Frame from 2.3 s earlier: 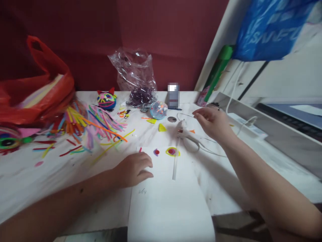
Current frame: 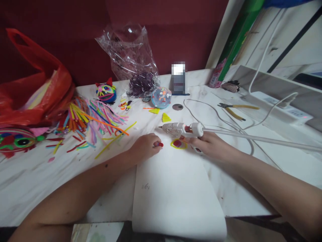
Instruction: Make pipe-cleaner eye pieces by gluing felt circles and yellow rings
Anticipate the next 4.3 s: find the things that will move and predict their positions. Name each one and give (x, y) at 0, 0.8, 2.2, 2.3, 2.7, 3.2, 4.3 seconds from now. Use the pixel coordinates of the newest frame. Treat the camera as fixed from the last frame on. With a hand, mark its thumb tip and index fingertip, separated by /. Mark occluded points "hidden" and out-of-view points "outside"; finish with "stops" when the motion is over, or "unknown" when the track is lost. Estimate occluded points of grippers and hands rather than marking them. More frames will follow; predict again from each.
white hot glue gun: (183, 130) (186, 133) (179, 140) stops
left hand: (159, 147)/(161, 146) (158, 157)/(158, 156) (163, 170)/(159, 170) stops
right hand: (185, 139)/(185, 145) (190, 141)/(190, 145) (185, 147)/(187, 153) stops

